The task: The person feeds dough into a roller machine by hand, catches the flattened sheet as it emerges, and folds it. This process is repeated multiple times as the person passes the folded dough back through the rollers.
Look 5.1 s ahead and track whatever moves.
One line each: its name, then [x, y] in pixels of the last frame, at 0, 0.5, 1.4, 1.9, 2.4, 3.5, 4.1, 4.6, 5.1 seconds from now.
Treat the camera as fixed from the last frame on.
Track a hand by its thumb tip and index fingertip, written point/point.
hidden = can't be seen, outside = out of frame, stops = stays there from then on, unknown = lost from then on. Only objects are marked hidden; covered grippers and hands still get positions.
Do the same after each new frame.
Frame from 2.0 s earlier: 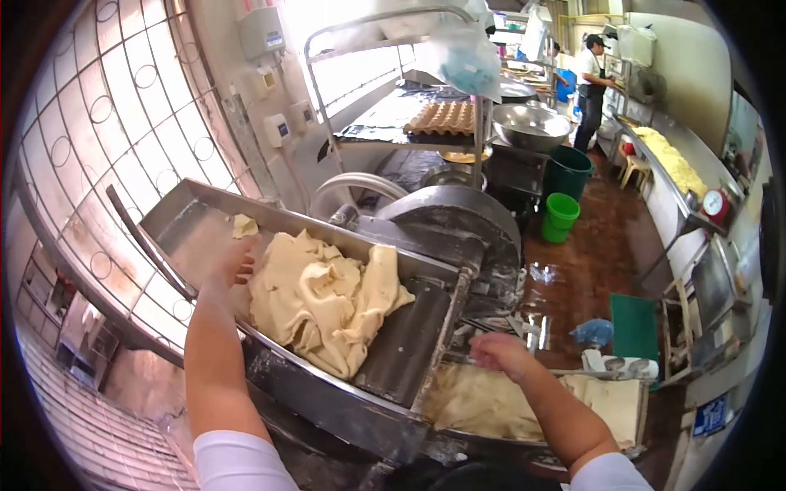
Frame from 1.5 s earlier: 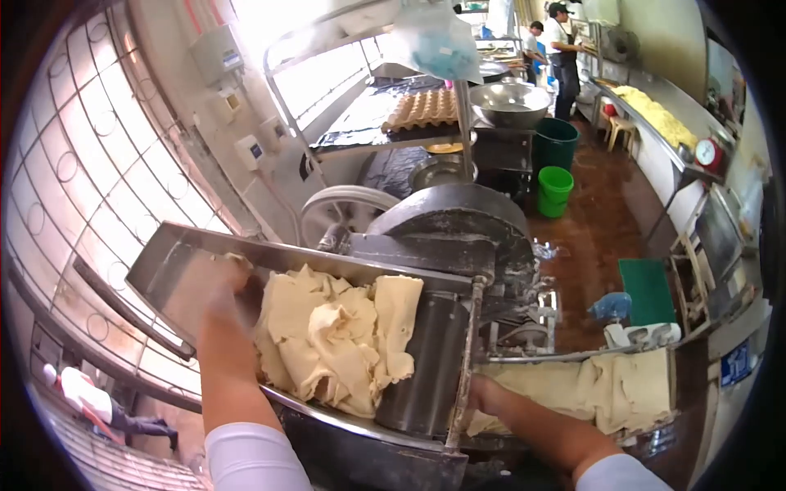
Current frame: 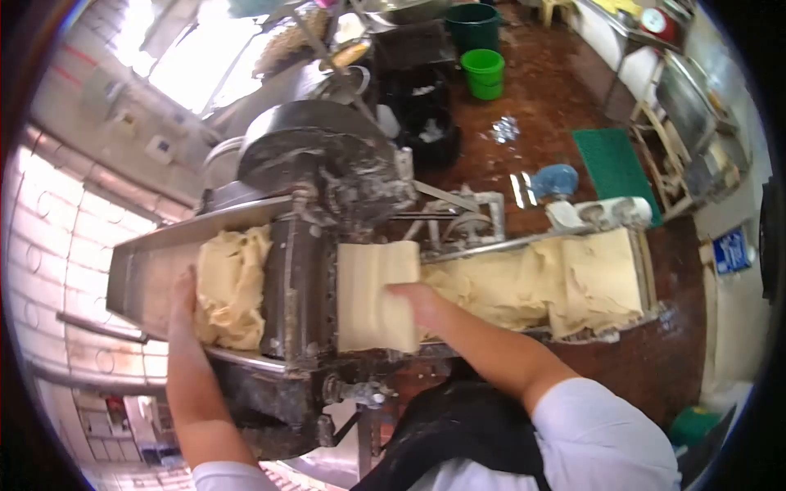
large pale dough piece: [236, 288] [391, 298] [402, 300] [257, 292] [256, 294] [403, 291] [437, 289] [467, 242] [204, 252]
left hand: [197, 271]/[191, 262] [197, 264]/[195, 272] [220, 252]/[226, 253] [240, 236]/[241, 238] [215, 315]/[215, 317] [401, 332]/[390, 324] [414, 280]/[390, 271] [445, 228]/[435, 205] [59, 241]/[72, 205]
right hand: [387, 285]/[380, 288] [440, 284]/[436, 284] [468, 272]/[477, 255] [306, 270]/[293, 281] [299, 269]/[284, 277] [438, 281]/[437, 276] [512, 268]/[509, 264] [528, 259]/[510, 261] [275, 215]/[270, 232]

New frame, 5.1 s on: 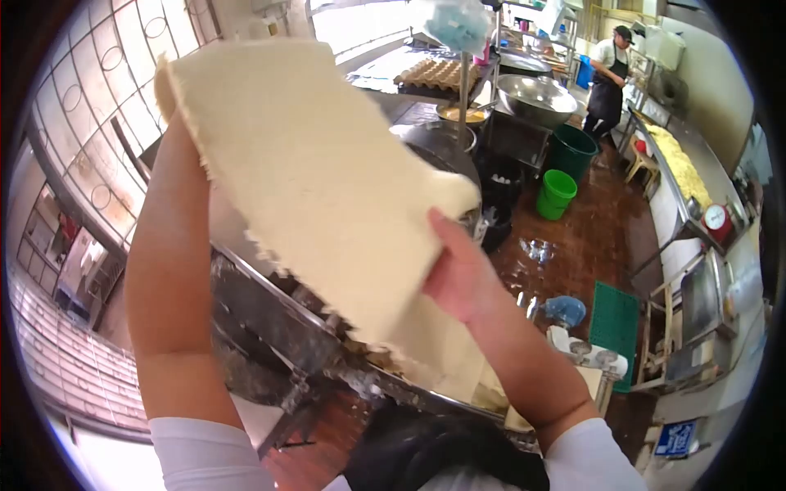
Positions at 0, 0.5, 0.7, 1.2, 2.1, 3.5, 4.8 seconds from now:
large pale dough piece: [319, 190] [340, 270] [335, 280] [431, 306] [431, 306] hidden hidden
pale dough sheet: [587, 387] [587, 387] [587, 387] [558, 396] [537, 373] [303, 245] [367, 293]
left hand: [198, 65]/[235, 51] [200, 162]/[213, 167] [182, 164]/[192, 161] [277, 225]/[281, 185] [536, 341]/[534, 327] [198, 101]/[181, 84] [404, 340]/[399, 337]
right hand: [441, 214]/[408, 219] [496, 297]/[484, 298] [546, 329]/[540, 330] [582, 398]/[595, 398] [576, 399]/[585, 398] [461, 270]/[460, 266] [479, 351]/[485, 349]

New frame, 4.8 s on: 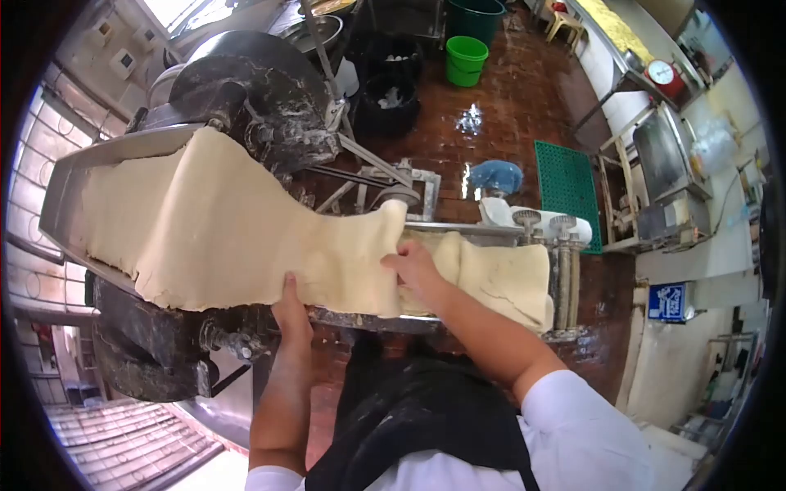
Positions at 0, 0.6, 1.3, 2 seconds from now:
pale dough sheet: [246, 233] [252, 233] [269, 237] [263, 236]
left hand: [290, 272]/[290, 269] [326, 281]/[328, 278] [294, 288]/[296, 281] [306, 287]/[313, 282]
right hand: [384, 255]/[393, 250] [424, 245]/[437, 247] [487, 251]/[507, 242] [465, 249]/[464, 241]

